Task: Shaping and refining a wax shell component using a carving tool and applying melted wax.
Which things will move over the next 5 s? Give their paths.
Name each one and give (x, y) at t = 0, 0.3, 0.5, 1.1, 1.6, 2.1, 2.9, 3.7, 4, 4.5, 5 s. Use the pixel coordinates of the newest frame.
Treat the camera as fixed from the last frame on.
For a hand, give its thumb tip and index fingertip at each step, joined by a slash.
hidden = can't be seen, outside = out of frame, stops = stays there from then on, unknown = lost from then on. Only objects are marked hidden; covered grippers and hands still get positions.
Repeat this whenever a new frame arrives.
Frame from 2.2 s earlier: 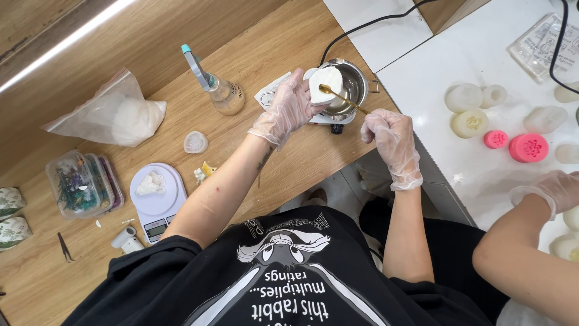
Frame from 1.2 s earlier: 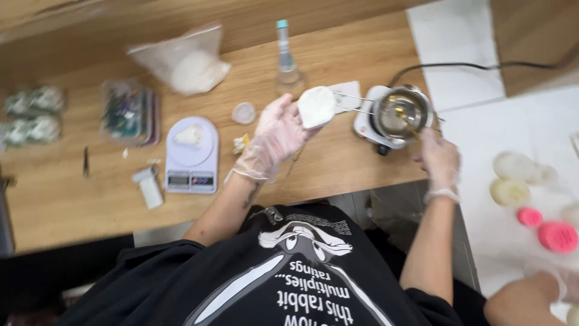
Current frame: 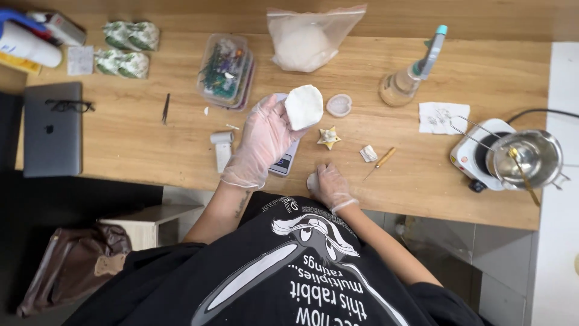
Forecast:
white wax shell half (hollow): (304, 107) (311, 110) (314, 112) (299, 131) (290, 140) (299, 149) hidden hidden hidden hidden hidden
white wax shell half (flat-backed): (313, 183) (328, 188) (352, 173) (361, 213) (315, 238) (277, 187) (261, 165) (213, 108) (220, 113) (243, 144) (244, 149)
yellow wax star with white figurine: (328, 137) (328, 137) (328, 137) (328, 137) (328, 137) (328, 137) (328, 137) (337, 139) (338, 146) (321, 200) (306, 205)
left hand: (270, 95)/(295, 95) (278, 102)/(305, 99) (282, 105)/(309, 100) (274, 112)/(300, 117) (267, 117)/(294, 125) (275, 125)/(303, 132) (290, 151)/(305, 143) (218, 102)/(232, 97) (230, 106)/(248, 103) (252, 130)/(269, 120) (252, 134)/(269, 122)
right hand: (316, 186)/(321, 169) (319, 186)/(326, 189) (348, 172)/(349, 172) (390, 210)/(369, 188) (337, 230)/(351, 216) (320, 176)/(339, 167) (305, 152)/(310, 156) (327, 140)/(340, 140) (326, 152)/(349, 139) (301, 211)/(334, 189) (287, 230)/(303, 217)

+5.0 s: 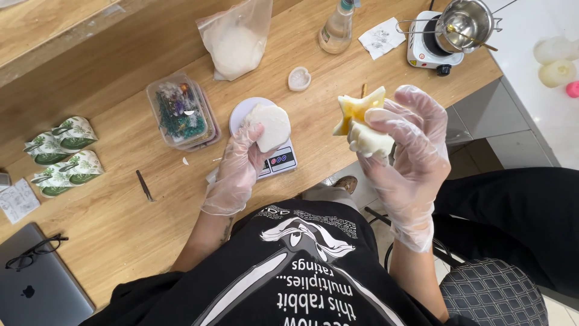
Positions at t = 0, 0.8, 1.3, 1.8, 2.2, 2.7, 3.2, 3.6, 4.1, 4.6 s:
white wax shell half (flat-backed): (270, 128) (268, 127) (267, 126) (262, 125) (261, 125) (270, 127) (280, 135) (283, 136) (281, 136) (278, 127)
yellow wax star with white figurine: (364, 123) (365, 119) (363, 120) (348, 106) (317, 119) stops
left hand: (257, 124)/(262, 110) (256, 123)/(261, 109) (256, 122)/(261, 109) (257, 127)/(258, 112) (256, 122)/(255, 108) (267, 125)/(268, 112) (281, 132)/(283, 120) (281, 131)/(284, 121) (280, 132)/(283, 117) (274, 125)/(276, 115)
right hand: (361, 156)/(372, 129) (358, 151)/(396, 120) (361, 151)/(399, 118) (354, 132)/(374, 103) (318, 122)/(323, 117) (320, 107)/(316, 105) (287, 121)/(277, 121) (283, 124)/(279, 124) (289, 120)/(284, 121) (281, 134)/(275, 120)

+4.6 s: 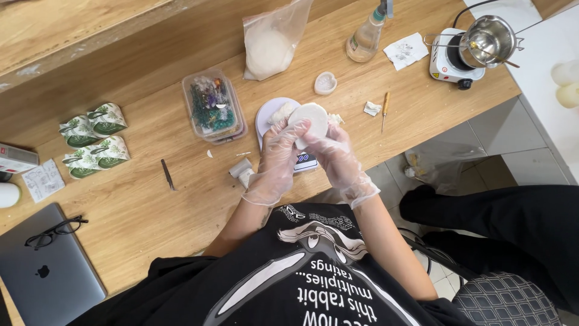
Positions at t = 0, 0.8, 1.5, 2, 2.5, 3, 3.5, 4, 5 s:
white wax shell half (flat-backed): (308, 125) (309, 126) (319, 133) (315, 137) (310, 132) (307, 123) (313, 125) (316, 131) (313, 131)
left hand: (305, 123)/(306, 114) (305, 123)/(309, 114) (321, 127)/(325, 119) (314, 131)/(318, 121) (308, 126)/(310, 112) (305, 121)/(305, 103) (308, 123)/(311, 115) stops
right hand: (312, 131)/(305, 119) (317, 132)/(307, 121) (325, 119)/(315, 113) (322, 117)/(313, 118) (318, 121)/(306, 118) (312, 130)/(302, 121) (309, 142)/(304, 126) (328, 117)/(313, 115) (327, 120)/(314, 118)

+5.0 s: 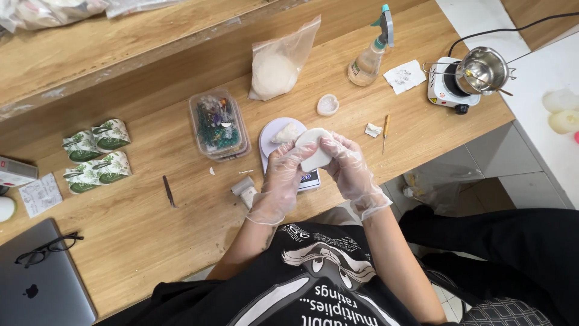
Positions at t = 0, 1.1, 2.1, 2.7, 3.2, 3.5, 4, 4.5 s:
white wax shell half (flat-backed): (313, 149) (314, 150) (312, 150) (350, 122) (353, 121) (321, 134) (320, 140) (320, 144)
left hand: (311, 145)/(314, 136) (311, 146)/(313, 137) (310, 143)/(314, 133) (282, 129)/(308, 127) (282, 127)/(310, 126) (296, 130)/(312, 124) (312, 141)/(315, 132) (312, 143)/(316, 135)
right hand: (327, 139)/(315, 137) (320, 145)/(313, 138) (298, 176)/(314, 125) (368, 120)/(342, 111) (375, 121)/(347, 110) (312, 156)/(327, 119) (326, 138)/(337, 111) (322, 139)/(313, 138)

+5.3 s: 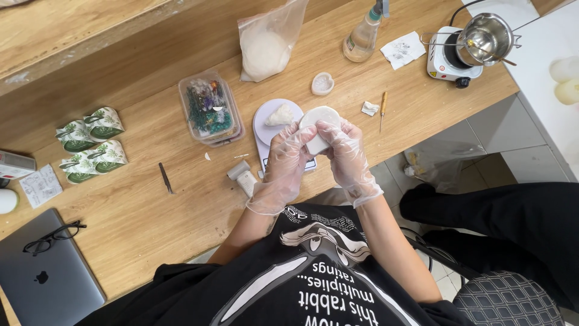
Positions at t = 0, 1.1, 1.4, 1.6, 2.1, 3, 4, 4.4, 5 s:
white wax shell half (flat-backed): (319, 129) (322, 129) (321, 131) (321, 130) (314, 124) (317, 102) (328, 131) (346, 175) (331, 188)
left hand: (310, 129)/(315, 118) (313, 128)/(316, 119) (312, 128)/(317, 119) (312, 127)/(314, 117) (304, 124)/(308, 114) (308, 106)/(314, 96) (317, 135)/(320, 123) (343, 175)/(344, 160) (327, 192)/(331, 174)
right hand: (321, 124)/(313, 124) (323, 115)/(311, 118) (317, 117)/(315, 119) (325, 110)/(313, 119) (318, 118)/(308, 116) (311, 116)/(308, 100) (329, 142)/(318, 132) (347, 163)/(337, 160) (329, 172)/(322, 169)

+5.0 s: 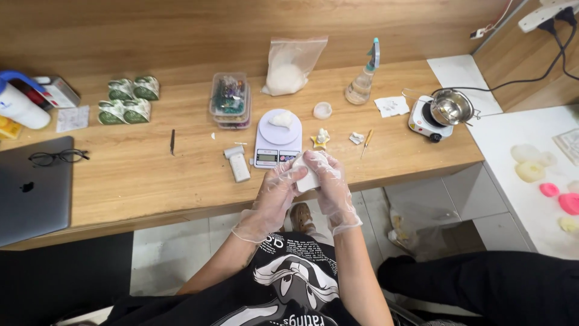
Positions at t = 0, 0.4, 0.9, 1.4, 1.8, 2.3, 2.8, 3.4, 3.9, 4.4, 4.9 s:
white wax shell half (flat-backed): (308, 171) (302, 165) (299, 155) (303, 158) (309, 163) (307, 162) (279, 150) (282, 154) (281, 157) (289, 158) (296, 158)
left hand: (303, 168)/(310, 160) (296, 163)/(303, 150) (291, 156)/(294, 148) (294, 159)/(300, 151) (302, 160)/(308, 154) (301, 161)/(305, 153) (272, 149)/(276, 143) (274, 152)/(277, 146) (273, 155)/(278, 147) (280, 157)/(283, 150) (287, 159)/(289, 150)
right hand: (309, 155)/(304, 156) (310, 147)/(297, 149) (301, 157)/(296, 149) (303, 158)/(297, 150) (304, 155)/(304, 152) (312, 148)/(302, 152) (346, 163)/(346, 161) outside/(311, 282) (324, 274)/(330, 256) outside/(324, 288) (300, 160)/(317, 137)

